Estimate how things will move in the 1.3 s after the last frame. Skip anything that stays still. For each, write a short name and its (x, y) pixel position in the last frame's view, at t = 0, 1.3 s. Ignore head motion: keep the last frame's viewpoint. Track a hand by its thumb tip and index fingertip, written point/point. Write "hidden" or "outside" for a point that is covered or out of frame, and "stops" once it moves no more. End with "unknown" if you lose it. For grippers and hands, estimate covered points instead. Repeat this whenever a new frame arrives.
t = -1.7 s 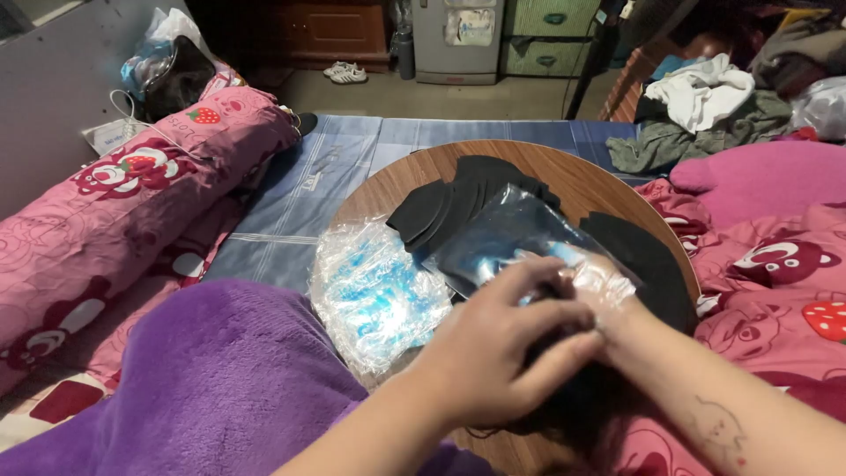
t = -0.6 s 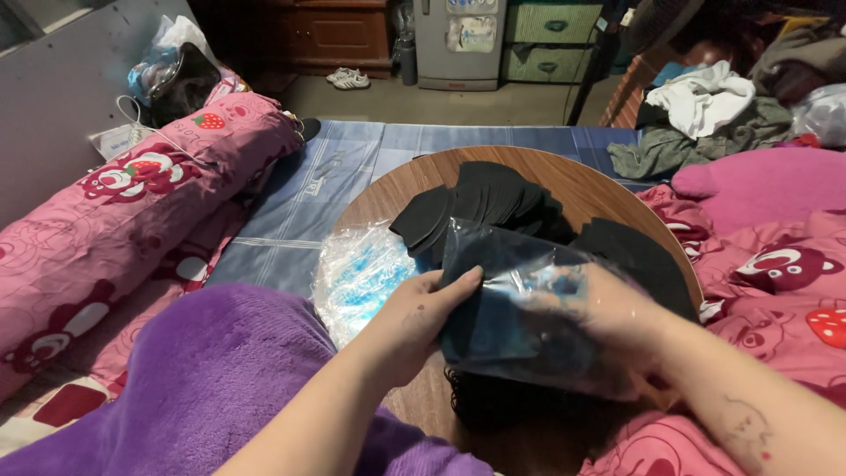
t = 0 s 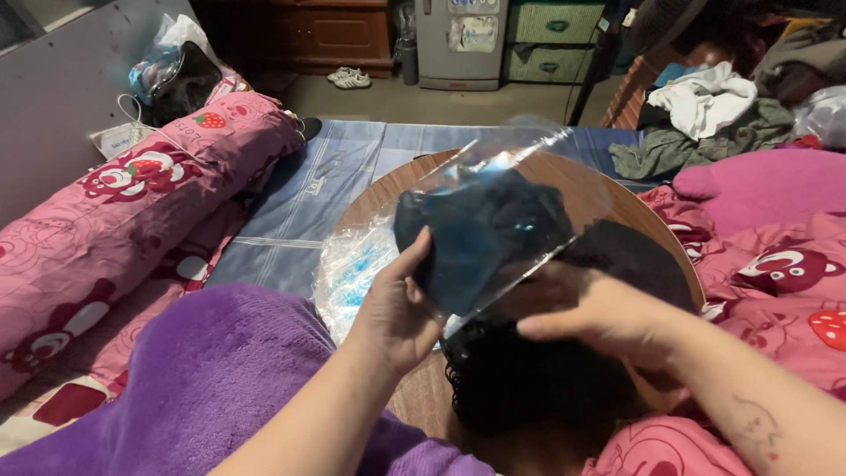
clear plastic bag of black masks: (492, 231) (512, 273)
left hand: (422, 235)/(441, 241) (473, 262)/(488, 272)
right hand: (520, 334)/(506, 275) (609, 216)/(557, 250)

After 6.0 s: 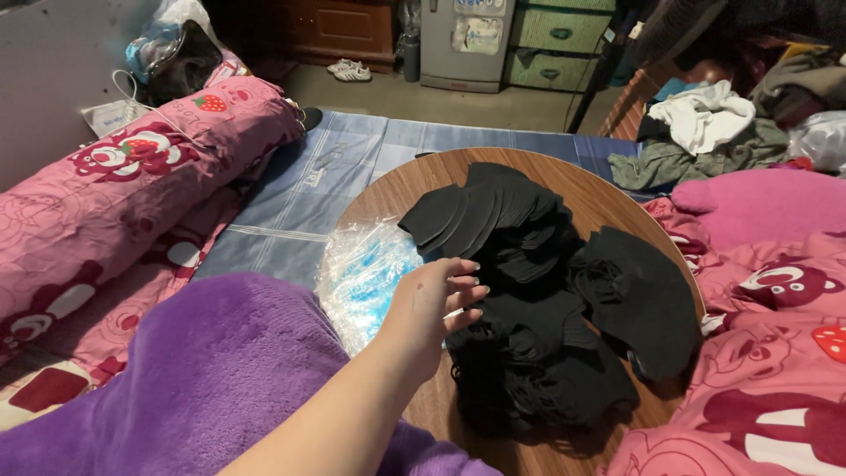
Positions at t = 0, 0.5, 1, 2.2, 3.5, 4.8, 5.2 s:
small stack of black face masks: hidden hidden hidden (534, 323) (548, 331) (474, 280) (473, 280)
left hand: (462, 261)/(475, 268) (467, 261)/(477, 269) (453, 277)/(465, 276) (460, 288)/(469, 291) (517, 279)/(539, 327) (453, 258)/(478, 283) (454, 256)/(473, 284)

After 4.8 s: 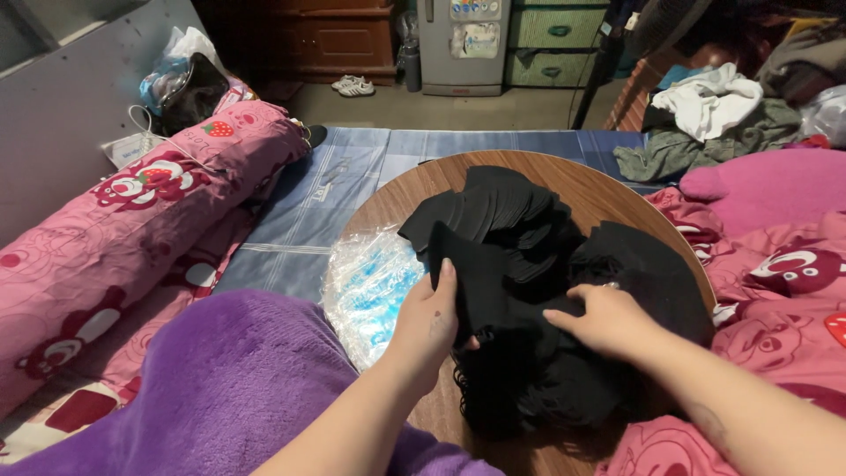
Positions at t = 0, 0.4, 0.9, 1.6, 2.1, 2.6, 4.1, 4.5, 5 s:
small stack of black face masks: (473, 284) (472, 284) (467, 282) (465, 285) (506, 305) (511, 308) (509, 294) (481, 280) (467, 279)
black face mask: (545, 331) (545, 324) (544, 315) (570, 283) (521, 301) (519, 303) (510, 295) (481, 280) (468, 279)
left hand: (446, 263)/(473, 287) (447, 261)/(470, 288) (441, 260)/(464, 288) (440, 264)/(467, 290) (469, 263)/(513, 302) (481, 266)/(522, 306) (487, 279)/(502, 322) (440, 256)/(460, 286) (439, 257)/(462, 287)
right hand: (555, 318)/(576, 296) (550, 317)/(572, 289) (559, 301)/(573, 289) (596, 246)/(587, 226) (531, 268)/(528, 261) (528, 272)/(524, 262) (527, 299)/(516, 237) (551, 289)/(549, 274) (552, 309)/(579, 292)

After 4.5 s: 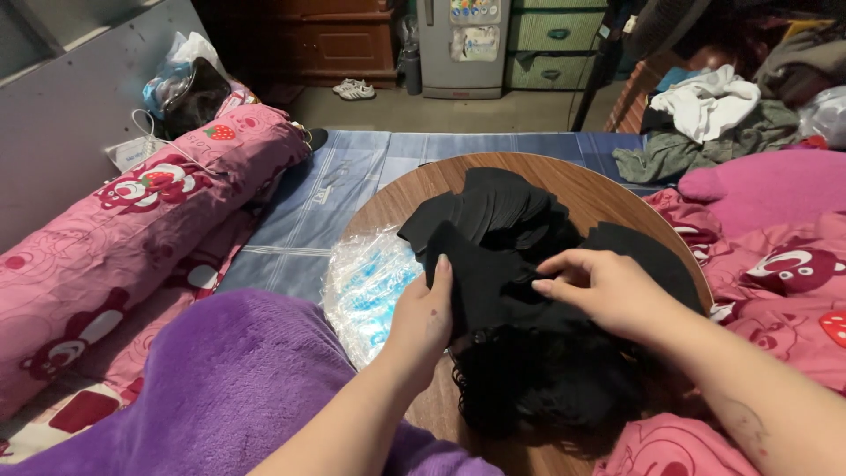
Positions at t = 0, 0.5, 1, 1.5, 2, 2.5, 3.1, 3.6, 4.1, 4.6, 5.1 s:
small stack of black face masks: (478, 280) (465, 279) (468, 280) (469, 281) (469, 283) (467, 284) (466, 287) (505, 302) stops
black face mask: hidden (541, 329) (541, 329) (541, 329) (544, 318) (547, 307) (558, 264) (516, 294) (515, 297) (513, 301) (507, 300)
left hand: (438, 256)/(457, 286) (437, 257)/(460, 287) (444, 256)/(466, 289) (446, 259)/(466, 294) (447, 258)/(465, 293) (445, 259)/(463, 295) (446, 268)/(467, 300) (463, 256)/(509, 299) (454, 250)/(520, 289) (500, 282)/(517, 307) (493, 281)/(508, 299)
right hand: (548, 289)/(546, 274) (549, 309)/(576, 293) (546, 317)/(575, 291) (548, 320)/(584, 293) (558, 303)/(582, 296) (561, 306)/(569, 296) (592, 232)/(579, 231) (526, 266)/(526, 265) (522, 270)/(524, 267) (521, 274)/(523, 269) (516, 276)/(515, 250)

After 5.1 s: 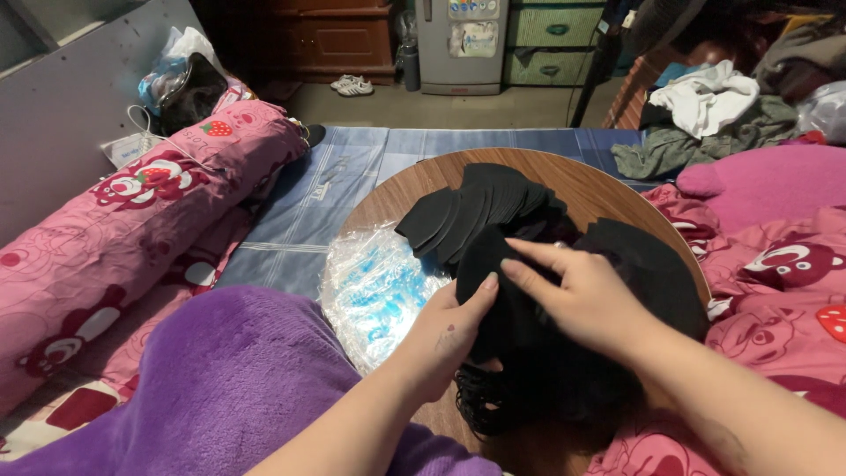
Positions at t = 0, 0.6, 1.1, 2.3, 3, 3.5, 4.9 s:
small stack of black face masks: (505, 297) (503, 293) (469, 277) (465, 282) (469, 281) (497, 295) (473, 279)
black face mask: (505, 297) (503, 293) (469, 277) (465, 282) (469, 281) hidden hidden
left hand: (491, 278)/(506, 296) (486, 277)/(502, 310) (443, 257)/(456, 269) (442, 265)/(465, 286) (447, 265)/(467, 289) (492, 296)/(494, 313) (463, 257)/(482, 285)
right hand: (514, 273)/(513, 247) (512, 296)/(503, 227) (572, 281)/(580, 265) (653, 309)/(686, 274) (654, 254)/(653, 246) (536, 295)/(514, 244) (581, 217)/(578, 205)

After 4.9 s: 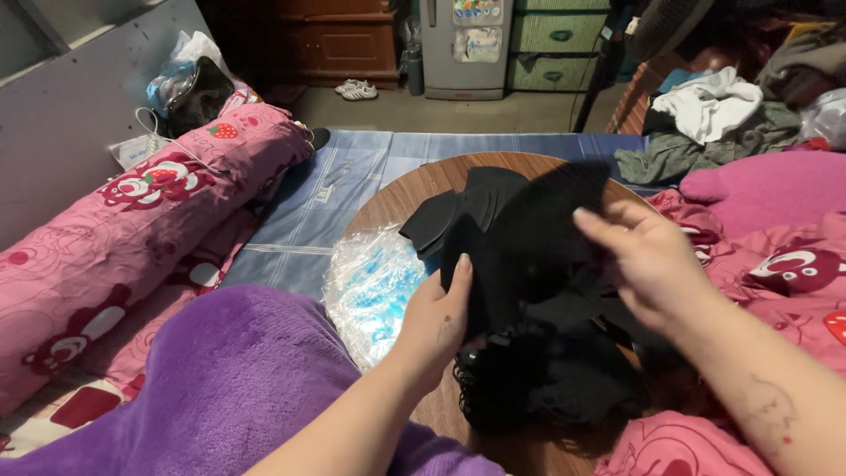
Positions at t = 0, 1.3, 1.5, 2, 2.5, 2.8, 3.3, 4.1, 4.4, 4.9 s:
small stack of black face masks: (476, 280) (502, 297) (504, 297) (504, 297) (507, 304) (483, 271) (455, 270) (466, 275) (461, 277) (470, 283)
black face mask: (545, 235) (507, 295) (507, 294) (504, 297) (507, 304) (483, 271) (455, 270) (466, 275) (461, 277) (470, 283)
black face mask: hidden hidden hidden hidden hidden hidden (545, 323) (545, 318) (565, 296) (557, 283)
left hand: (466, 259)/(485, 287) (469, 255)/(509, 288) (478, 262)/(504, 292) (492, 278)/(510, 298) (505, 291)/(504, 333) (453, 251)/(465, 281) (434, 244)/(454, 273) (452, 262)/(462, 286) (442, 258)/(453, 283) (452, 268)/(470, 292)
right hand: (583, 219)/(580, 208) (521, 280)/(513, 246) (520, 278)/(515, 248) (523, 272)/(518, 235) (519, 288)/(500, 236) (544, 292)/(533, 263) (583, 312)/(592, 291) (571, 310)/(581, 311) (592, 267)/(609, 258) (586, 250)/(568, 237)

